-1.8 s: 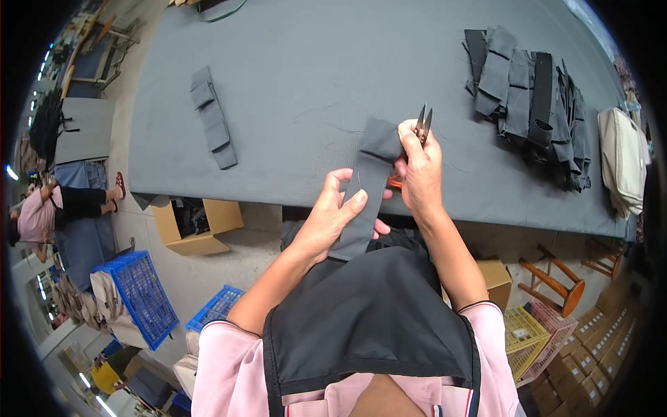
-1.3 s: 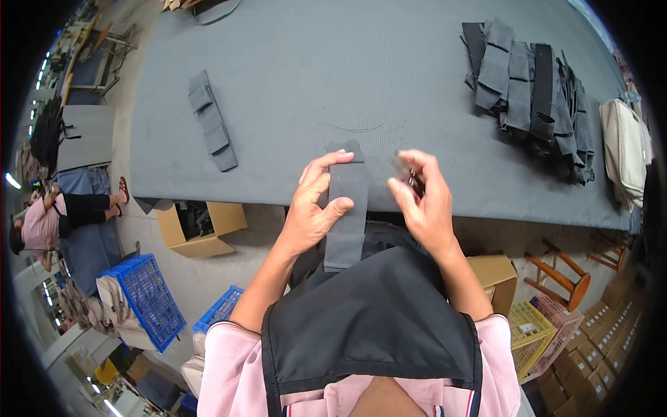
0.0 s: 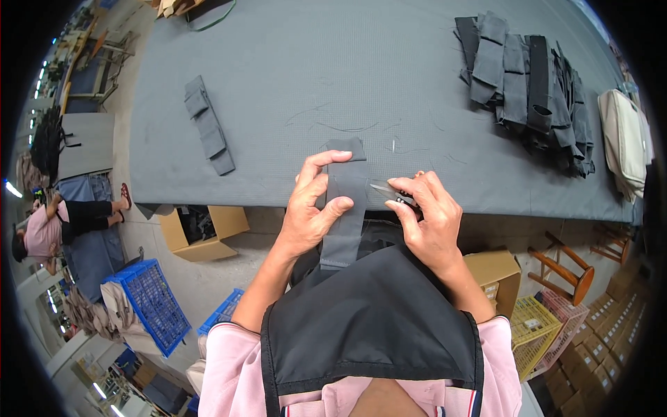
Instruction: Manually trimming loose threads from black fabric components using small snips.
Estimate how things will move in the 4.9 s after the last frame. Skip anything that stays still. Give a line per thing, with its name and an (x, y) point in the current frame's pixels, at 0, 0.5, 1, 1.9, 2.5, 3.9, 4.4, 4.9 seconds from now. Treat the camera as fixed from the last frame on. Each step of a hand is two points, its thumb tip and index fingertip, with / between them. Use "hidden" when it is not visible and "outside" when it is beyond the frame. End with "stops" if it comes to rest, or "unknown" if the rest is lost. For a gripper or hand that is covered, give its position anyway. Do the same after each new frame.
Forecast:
small black thread snips with orange loop: (401, 197) (396, 195) (403, 191) (381, 195) (409, 238) (395, 182) (389, 200) (395, 198)
dark gray looped fabric strip: (345, 203) (344, 203) (347, 204) (357, 212) (349, 185) (354, 197) stops
left hand: (356, 204)/(349, 185) (356, 205)/(349, 185) (356, 208)/(351, 190) (368, 247)/(342, 209) (334, 127)/(335, 153) (359, 187)/(365, 163) (359, 180)/(367, 176) (348, 165)/(364, 184)
right hand: (391, 200)/(396, 182) (387, 199)/(392, 183) (394, 195)/(398, 178) (383, 200)/(380, 186) (379, 225)/(374, 209) (389, 187)/(396, 171) (368, 200)/(369, 178) (373, 192)/(367, 179)

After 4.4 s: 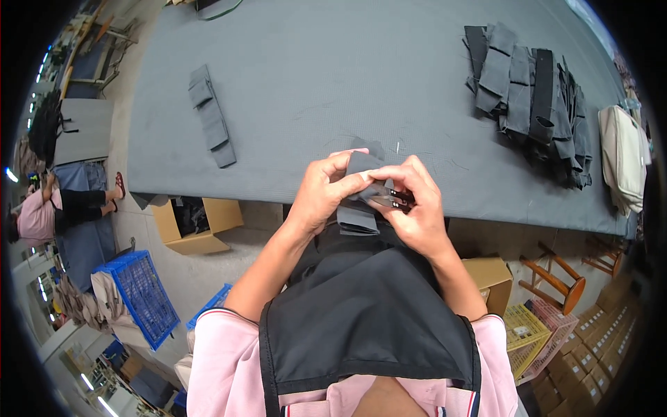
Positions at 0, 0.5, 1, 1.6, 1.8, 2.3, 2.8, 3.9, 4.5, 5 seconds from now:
small black thread snips with orange loop: (395, 200) (400, 199) (397, 178) (403, 204) (402, 211) (396, 213) (398, 217) (396, 225) (379, 223) (378, 225)
dark gray looped fabric strip: (360, 193) (361, 195) (359, 192) (356, 187) (355, 188) (360, 190) (358, 193) (360, 201) (367, 210) (370, 212)
left hand: (365, 179)/(372, 175) (355, 163)/(369, 183) (358, 171)/(349, 192) (354, 162)/(350, 185) (350, 164)/(344, 184) (349, 167)/(368, 175) (347, 166)/(369, 174) (363, 176)/(362, 187) (371, 187)/(342, 206) (378, 191)/(367, 211)
right hand: (374, 199)/(377, 177) (379, 192)/(375, 178) (383, 175)/(394, 162) (394, 211)/(401, 193) (392, 213)/(398, 195) (384, 220)/(391, 201) (387, 223)/(394, 204) (393, 227)/(396, 213) (386, 230)/(388, 216) (399, 229)/(387, 216)

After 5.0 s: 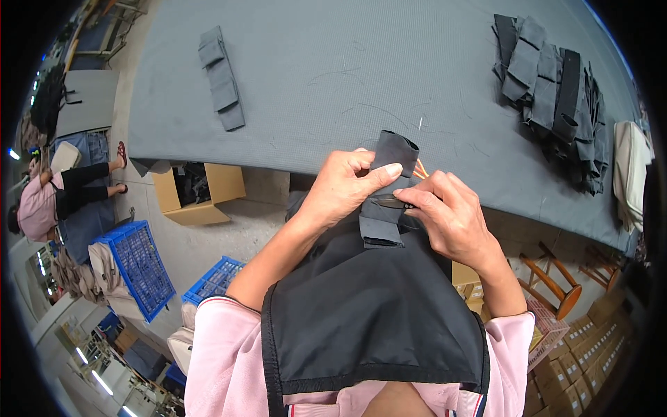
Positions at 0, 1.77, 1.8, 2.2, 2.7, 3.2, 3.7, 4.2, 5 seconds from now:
small black thread snips with orange loop: (396, 202) (413, 200) (426, 199) (422, 192) (420, 146) (421, 144) (417, 138) (419, 116) (517, 68)
dark gray looped fabric strip: (388, 188) (382, 180) (382, 177) (377, 164) (377, 160) (376, 180) (380, 159) (376, 133) (213, 79)
dark gray looped fabric strip with black band: (522, 62) (522, 62) (522, 62) (522, 62) (522, 62) (522, 62) (522, 62) (522, 62) (512, 49)
left hand: (398, 165)/(384, 186) (387, 151)/(379, 169) (386, 145)/(382, 161) (386, 146)/(394, 130) (342, 155)/(377, 157) (389, 165)/(394, 125) (391, 179)/(384, 88) (366, 126)/(365, 92) (221, 63)/(202, 46)
right hand: (417, 209)/(407, 193) (419, 207)/(418, 189) (424, 204)/(427, 185) (400, 186)/(402, 181) (402, 138)/(402, 153) (405, 134)/(406, 150) (393, 151)/(395, 154) (385, 127)/(404, 125) (504, 70)/(523, 67)

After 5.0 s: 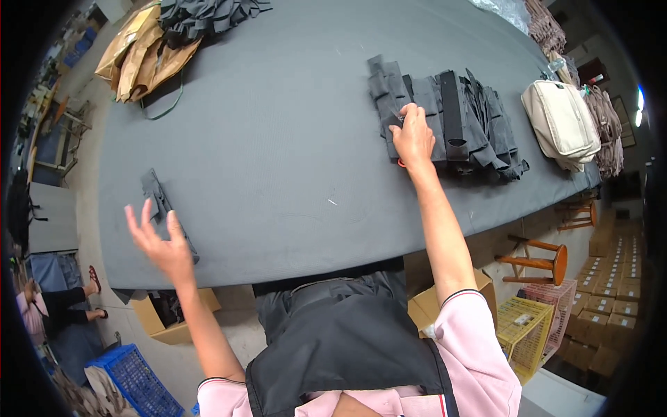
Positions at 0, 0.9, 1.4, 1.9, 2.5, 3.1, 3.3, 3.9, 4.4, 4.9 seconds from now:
small black thread snips with orange loop: (401, 119) (324, 192) (338, 191) (338, 227) (320, 240) (328, 246) (326, 250) (337, 243) (335, 248) (333, 258)
dark gray looped fabric strip with black band: (391, 104) (307, 211) (306, 225) (290, 254) (294, 265) (293, 272) (296, 274) (297, 275) (296, 278) (295, 288)
left hand: (169, 212)/(151, 199) (316, 226)/(292, 192) (306, 221)/(302, 210) (271, 207)/(285, 236) (281, 211)/(286, 245) (290, 216)/(300, 249) (294, 219)/(307, 250) (299, 221)/(309, 254) (296, 223)/(305, 258) (306, 235)/(311, 266)
right hand: (391, 126)/(405, 115) (307, 199)/(318, 193) (337, 205)/(331, 197) (321, 236)/(329, 211) (328, 243)/(317, 231) (331, 249)/(324, 237) (333, 254)/(324, 240) (342, 248)/(333, 234) (335, 255)/(330, 241) (337, 264)/(328, 251)

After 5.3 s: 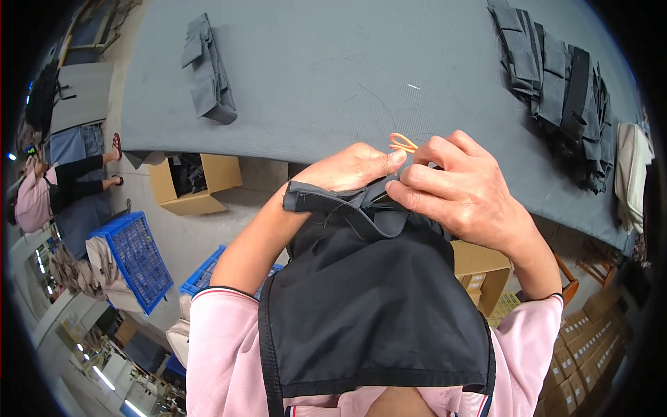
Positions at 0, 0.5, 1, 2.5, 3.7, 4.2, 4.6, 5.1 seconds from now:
small black thread snips with orange loop: (381, 197) (380, 204) (379, 211) hidden (403, 211) hidden hidden hidden
dark gray looped fabric strip with black band: (354, 204) (353, 212) (355, 215) (350, 216) (354, 212) (351, 215) (351, 215) (403, 167)
left hand: (404, 150)/(394, 188) (402, 178)/(405, 186) (407, 165)/(403, 196) (413, 176)/(414, 190) (406, 163)/(394, 199) (408, 167)/(399, 198) (403, 165)/(406, 195) (416, 137)/(408, 141)
right hand: (420, 197)/(411, 187) (408, 214)/(415, 212) (409, 212)/(418, 211) (399, 225)/(404, 223) (409, 210)/(399, 198) (402, 211)/(412, 215) (407, 214)/(407, 208) (410, 175)/(419, 163)

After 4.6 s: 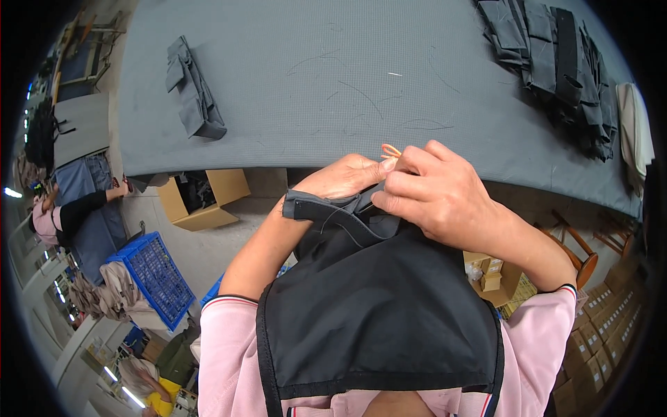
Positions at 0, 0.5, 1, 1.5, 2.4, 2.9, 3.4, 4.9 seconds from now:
small black thread snips with orange loop: hidden hidden (412, 149) (389, 162) (394, 147) (394, 162) (390, 179) (392, 154)
dark gray looped fabric strip with black band: (347, 213) (391, 157) (374, 125) (368, 112) (342, 112) (333, 112) (327, 109) (348, 122)
left hand: (392, 155)/(401, 185) (399, 125)/(394, 130) (376, 170)/(364, 129) (375, 157)/(347, 123) (341, 115)/(364, 111) (319, 108)/(359, 99) (313, 104)/(350, 94) (329, 119)/(364, 118)
right hand: (400, 205)/(399, 200) (401, 164)/(409, 151) (401, 161)/(402, 127) (399, 175)/(396, 149) (388, 160)/(393, 141) (397, 172)/(399, 151) (393, 186)/(394, 167) (392, 161)/(396, 143)

